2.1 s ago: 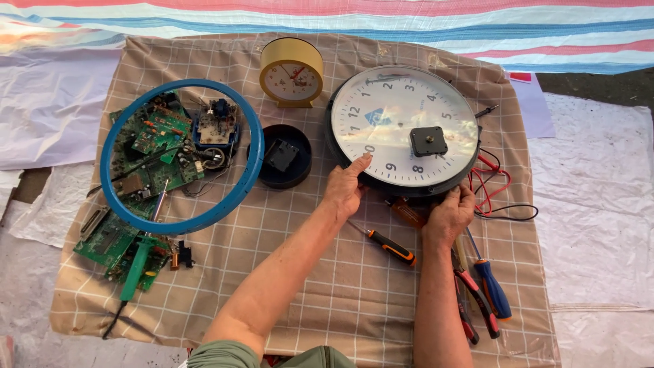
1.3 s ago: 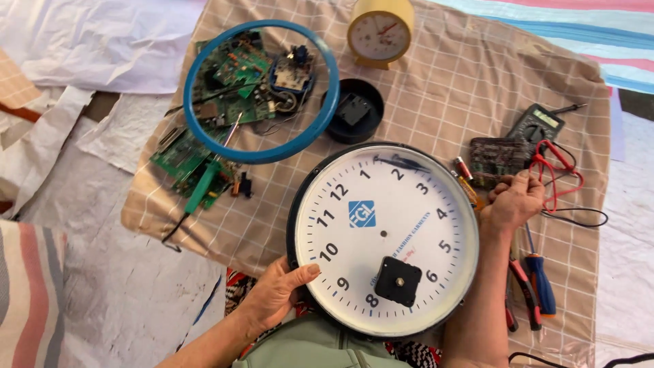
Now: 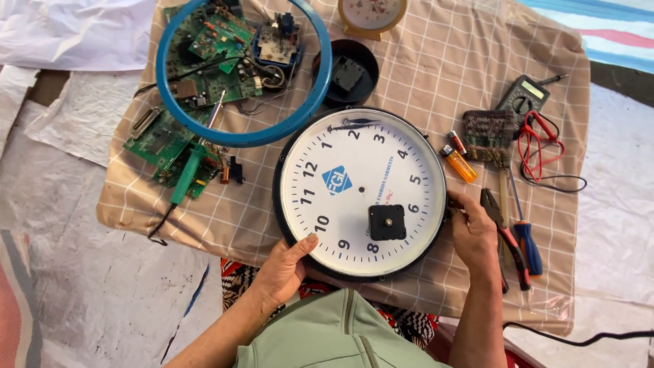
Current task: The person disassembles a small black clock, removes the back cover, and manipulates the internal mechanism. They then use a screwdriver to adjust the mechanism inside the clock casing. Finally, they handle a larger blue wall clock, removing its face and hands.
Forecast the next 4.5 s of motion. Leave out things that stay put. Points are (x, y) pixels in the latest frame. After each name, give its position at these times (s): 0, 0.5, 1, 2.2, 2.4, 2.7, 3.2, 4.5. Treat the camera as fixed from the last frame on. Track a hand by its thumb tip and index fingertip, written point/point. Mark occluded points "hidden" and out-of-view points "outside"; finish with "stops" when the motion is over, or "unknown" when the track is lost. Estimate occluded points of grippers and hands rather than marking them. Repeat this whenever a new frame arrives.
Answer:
black square clock movement with brass shaft: (387, 222) (387, 218) (387, 210) (387, 210) (387, 210) (387, 210) (387, 210) (376, 208)
orange and black screwdriver: hidden (465, 207) (475, 197) stops
left hand: (316, 238)/(320, 219) (318, 231)/(320, 222) (313, 237)/(319, 226) (295, 217)/(278, 188) (298, 219)/(279, 188) (304, 221)/(283, 188) (304, 220)/(281, 186) (358, 212)/(363, 191)
right hand: (458, 214)/(449, 191) (470, 219)/(472, 199) (410, 238)/(423, 201) (435, 196)/(448, 191) (436, 196)/(448, 192) (436, 192)/(445, 185) (385, 237)/(404, 192) (405, 207)/(377, 209)

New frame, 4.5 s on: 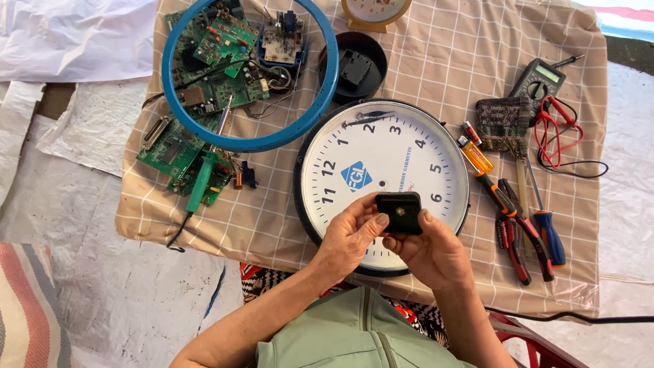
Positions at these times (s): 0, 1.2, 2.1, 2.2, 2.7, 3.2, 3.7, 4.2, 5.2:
black square clock movement with brass shaft: (399, 213) (304, 211) (314, 215) (313, 216) (313, 219) (269, 204) (256, 192) stops
left hand: (379, 217)/(382, 194) (303, 199)/(298, 181) (313, 203)/(313, 186) (315, 205)/(312, 187) (311, 206)/(316, 191) (264, 189)/(266, 176) (264, 186)/(245, 171) (310, 196)/(288, 176) (301, 191)/(288, 172)
right hand: (426, 209)/(397, 212) (451, 190)/(471, 181) (454, 193)/(471, 184) (456, 193)/(467, 183) (460, 189)/(466, 184) (455, 191)/(464, 183) (454, 191)/(460, 184) (452, 188)/(463, 183) (452, 196)/(466, 184)

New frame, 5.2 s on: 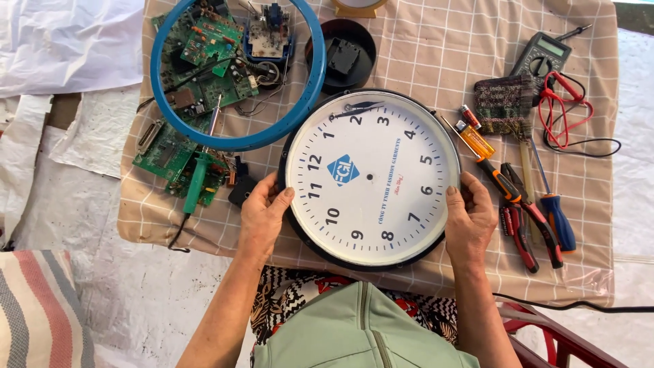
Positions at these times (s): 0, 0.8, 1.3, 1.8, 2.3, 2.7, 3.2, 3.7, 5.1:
wall clock body with white dial and black rim: (369, 179) (387, 178) stops
round clear glass clock cover: (372, 179) (389, 177) (390, 177) (390, 177) (390, 176) (390, 176) (390, 176) (395, 174) (536, 62)
left hand: (293, 190)/(281, 171) (304, 187)/(298, 171) (305, 193)/(303, 185) (316, 194)/(310, 196) (323, 198)/(304, 189) (310, 185)/(311, 178) (317, 187)/(310, 183) (310, 190)/(306, 183) (295, 180)/(302, 181)
right hand: (451, 188)/(465, 175) (461, 184)/(479, 170) (462, 184)/(480, 169) (461, 184)/(481, 170) (459, 182)/(479, 168) (450, 187)/(475, 172) (454, 187)/(474, 171) (480, 183)/(498, 168) (552, 123)/(554, 115)

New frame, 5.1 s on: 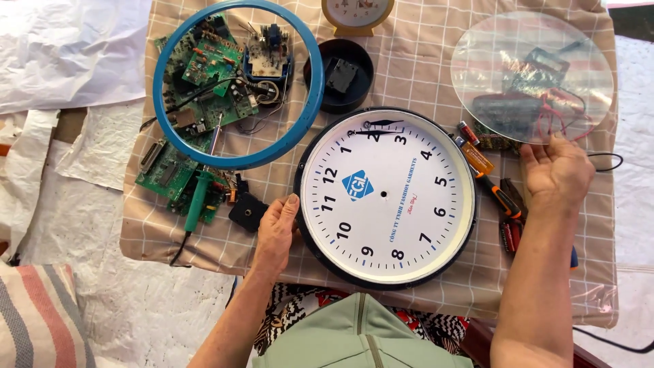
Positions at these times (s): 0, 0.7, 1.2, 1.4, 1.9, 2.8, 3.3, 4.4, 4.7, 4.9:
black square clock movement with brass shaft: (247, 212) (247, 212) (251, 208) (251, 211) (262, 212) (305, 228) (333, 251) (342, 227) stops
long black minute hand: (375, 133) (368, 134) (373, 153) (371, 160) (372, 157) (380, 163) stops
short black hour hand: (383, 123) (383, 123) (383, 123) (383, 123) (383, 123) (383, 123) hidden (391, 146) (401, 148) (401, 148)
thin second hand: hidden hidden (357, 148) (355, 157) (355, 153) (413, 178) hidden (387, 178) stops
left hand: (295, 198)/(302, 198) (240, 216)/(231, 206) (260, 213)/(232, 196) (260, 216)/(233, 198) (263, 215)/(255, 207) (291, 227)/(294, 221) (330, 255)/(326, 232) (340, 234)/(335, 210) stops
right hand: (550, 137)/(552, 130) (379, 138)/(376, 129) (392, 155)/(385, 150) (388, 158)/(385, 151) (382, 160)/(382, 159) (430, 190)/(425, 184) (371, 145)/(375, 123) (398, 145)/(394, 141) (411, 174)/(404, 164) (405, 181)/(402, 169)

